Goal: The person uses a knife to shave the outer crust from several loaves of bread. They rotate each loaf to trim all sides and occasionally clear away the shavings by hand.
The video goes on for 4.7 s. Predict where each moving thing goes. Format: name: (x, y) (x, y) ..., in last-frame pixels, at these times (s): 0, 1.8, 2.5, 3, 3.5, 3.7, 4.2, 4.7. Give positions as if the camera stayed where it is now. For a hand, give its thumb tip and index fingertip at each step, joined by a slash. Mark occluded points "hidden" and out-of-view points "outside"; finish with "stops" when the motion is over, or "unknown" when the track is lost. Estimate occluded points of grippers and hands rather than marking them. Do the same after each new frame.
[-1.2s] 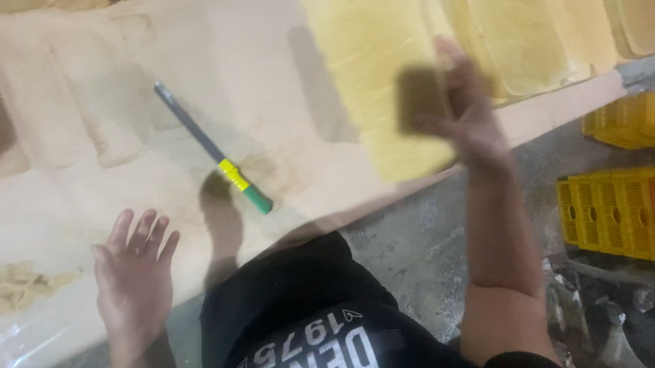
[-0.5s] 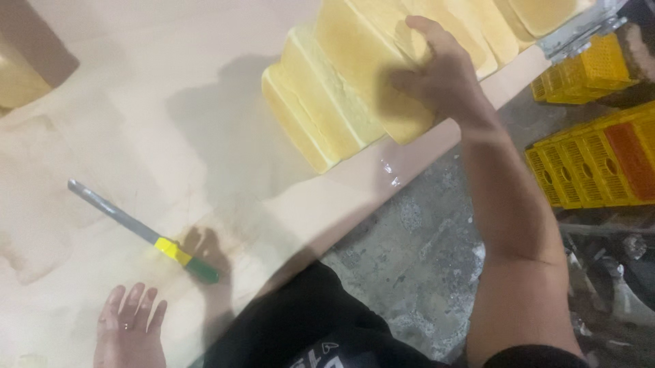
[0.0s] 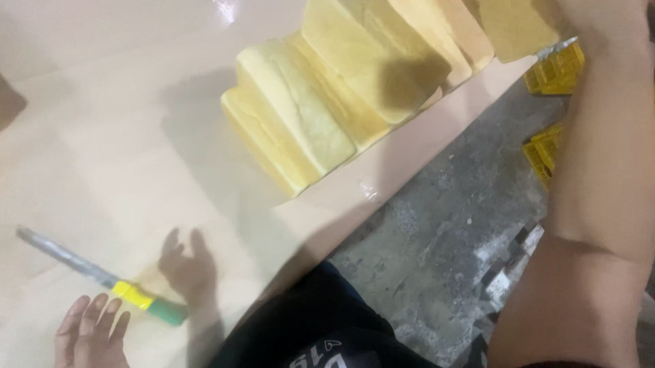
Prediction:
long knife with yellow and green handle: (104, 279) (104, 279) (127, 265) (147, 259) (184, 229) (208, 177) (228, 159) (157, 296)
golden rectangular bread loaf: hidden hidden hidden hidden outside (97, 243) (183, 257) (183, 257)
left hand: (79, 324)/(87, 306) (169, 280)/(160, 261) (145, 303)/(102, 315) outside outside (144, 285)/(120, 283) (107, 334)/(64, 333) (158, 305)/(151, 294)

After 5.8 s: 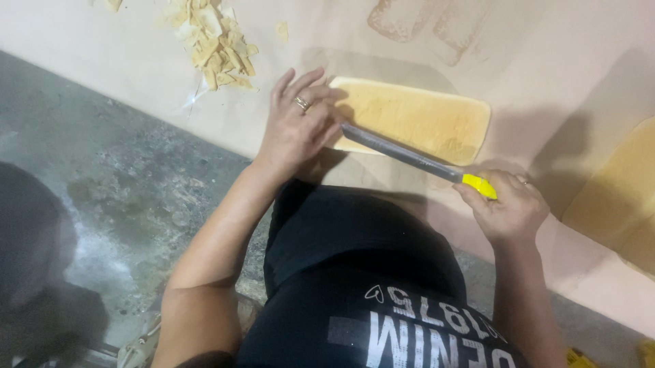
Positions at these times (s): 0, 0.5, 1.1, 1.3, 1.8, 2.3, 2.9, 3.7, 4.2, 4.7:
long knife with yellow and green handle: (425, 164) (438, 148) (439, 151) (438, 150) (432, 157) (456, 163) (453, 162) (449, 170) stops
left hand: (344, 118)/(338, 112) (323, 94)/(336, 77) (342, 107)/(350, 95) (343, 107)/(351, 95) (352, 120)/(345, 112) (250, 42)/(240, 19) (377, 110)/(384, 102) (341, 102)/(351, 78) (366, 121)/(371, 112) (338, 90)/(334, 86)
right hand: (457, 180)/(474, 175) (466, 175)/(493, 173) (465, 179)/(494, 175) (465, 178)/(493, 175) (464, 183)/(488, 180) (479, 195)/(509, 193) (480, 193)/(503, 194) (475, 201)/(504, 201) (472, 200)/(503, 198) (473, 203)/(499, 200)

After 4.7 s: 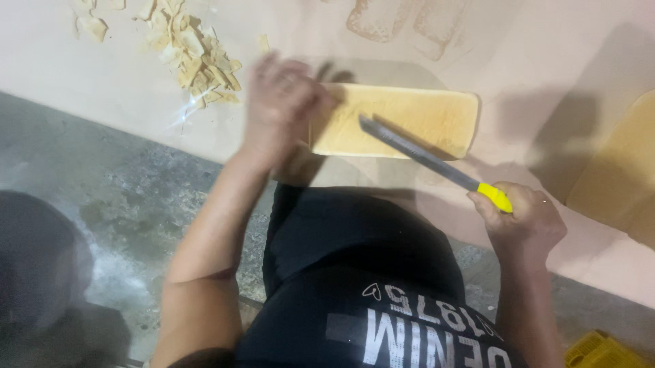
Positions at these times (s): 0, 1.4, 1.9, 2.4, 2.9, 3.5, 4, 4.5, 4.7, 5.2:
long knife with yellow and green handle: (440, 167) (439, 162) (450, 158) (448, 157) (409, 162) (405, 133) (417, 146) (420, 147) stops
left hand: (326, 91)/(322, 87) (241, 62)/(232, 52) (366, 103)/(371, 95) (370, 105)/(374, 98) (293, 117)/(288, 116) (259, 84)/(256, 58) (323, 102)/(327, 88) (324, 105)/(330, 91) (327, 107)/(330, 94) (282, 72)/(275, 73)
right hand: (470, 195)/(497, 190) (468, 189)/(495, 187) (479, 191)/(505, 188) (477, 189)/(501, 189) (441, 186)/(460, 178) (432, 162)/(458, 161) (446, 175)/(469, 172) (448, 178)/(472, 175) (447, 178)/(466, 174) (450, 180)/(472, 176)

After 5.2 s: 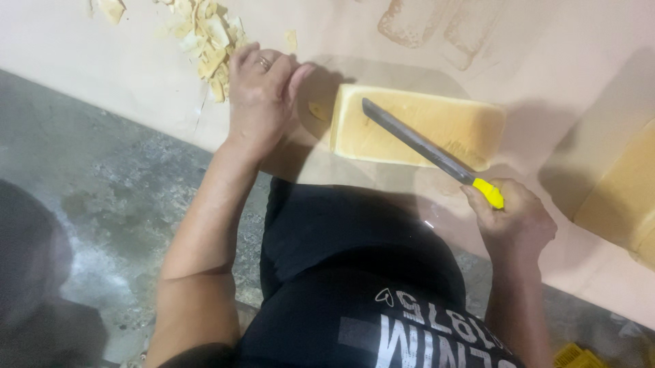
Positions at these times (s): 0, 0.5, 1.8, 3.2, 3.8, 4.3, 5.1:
long knife with yellow and green handle: (438, 156) (434, 156) (450, 167) (435, 176) (440, 166) (426, 176) (520, 120)
left hand: (309, 70)/(302, 70) (353, 105)/(362, 92) (375, 115)/(384, 103) (358, 111)/(352, 104) (354, 115)/(362, 102) (338, 104)/(331, 101) (357, 192)/(359, 71)
right hand: (464, 188)/(486, 186) (461, 187)/(483, 183) (473, 200)/(493, 201) (467, 206)/(488, 200) (467, 198)/(491, 196) (466, 205)/(487, 199) (482, 158)/(470, 157)

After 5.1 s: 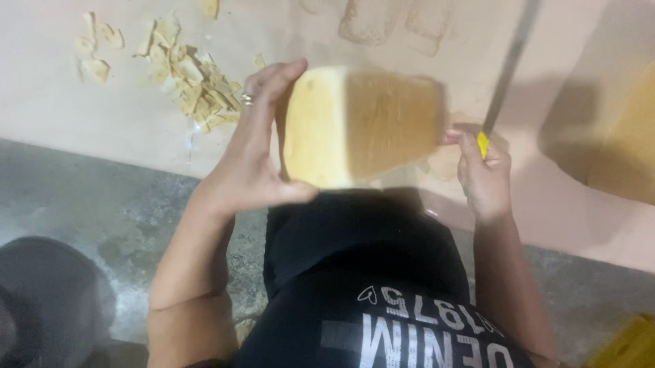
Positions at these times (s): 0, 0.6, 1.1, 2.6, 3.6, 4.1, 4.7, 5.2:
long knife with yellow and green handle: (501, 87) (453, 142) (446, 155) (492, 156) (453, 149) (463, 166) (459, 162) (499, 140)
golden rectangular bread loaf: (360, 128) (387, 136) (411, 149) (397, 162) (398, 149) (405, 150) (404, 157) (396, 159)
left hand: (328, 192)/(302, 76) (395, 191)/(343, 73) (408, 209)/(380, 86) (394, 221)/(364, 103) (384, 235)/(354, 66) (403, 221)/(374, 86) (397, 223)/(373, 98) (388, 230)/(371, 114)
right hand: (469, 134)/(458, 135) (503, 176)/(524, 167) (503, 200)/(535, 187) (552, 195)/(566, 195) (491, 190)/(521, 183) (502, 210)/(536, 204) (502, 207)/(538, 201) (533, 191)/(564, 190)

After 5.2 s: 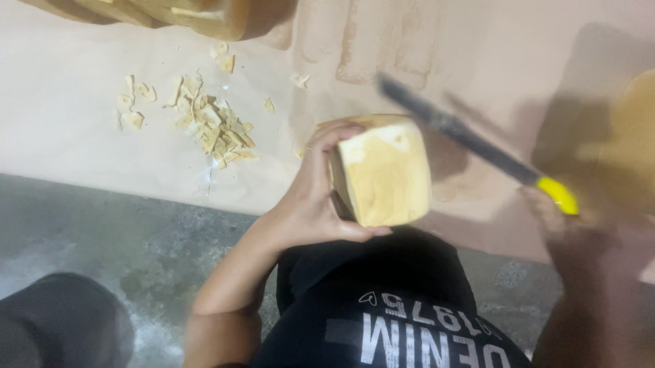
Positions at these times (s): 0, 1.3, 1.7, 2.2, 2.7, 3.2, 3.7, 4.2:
long knife with yellow and green handle: (486, 151) (444, 193) (459, 192) (539, 152) (453, 110) (495, 85) (444, 73) (409, 146)
golden rectangular bread loaf: (379, 170) (356, 133) (360, 133) (357, 125) (375, 133) (357, 129) (366, 129) (354, 126)
left hand: (382, 236)/(352, 133) (384, 180)/(300, 111) (388, 182)/(307, 111) (383, 177)/(301, 104) (407, 185)/(311, 104) (285, 110)/(299, 97) (399, 208)/(352, 118) (388, 189)/(315, 103)
right hand: (526, 196)/(556, 193) (481, 220)/(515, 215) (492, 219)/(528, 218) (561, 213)/(579, 217) (427, 164)/(444, 134) (468, 135)/(443, 132) (412, 145)/(414, 124) (444, 179)/(467, 174)

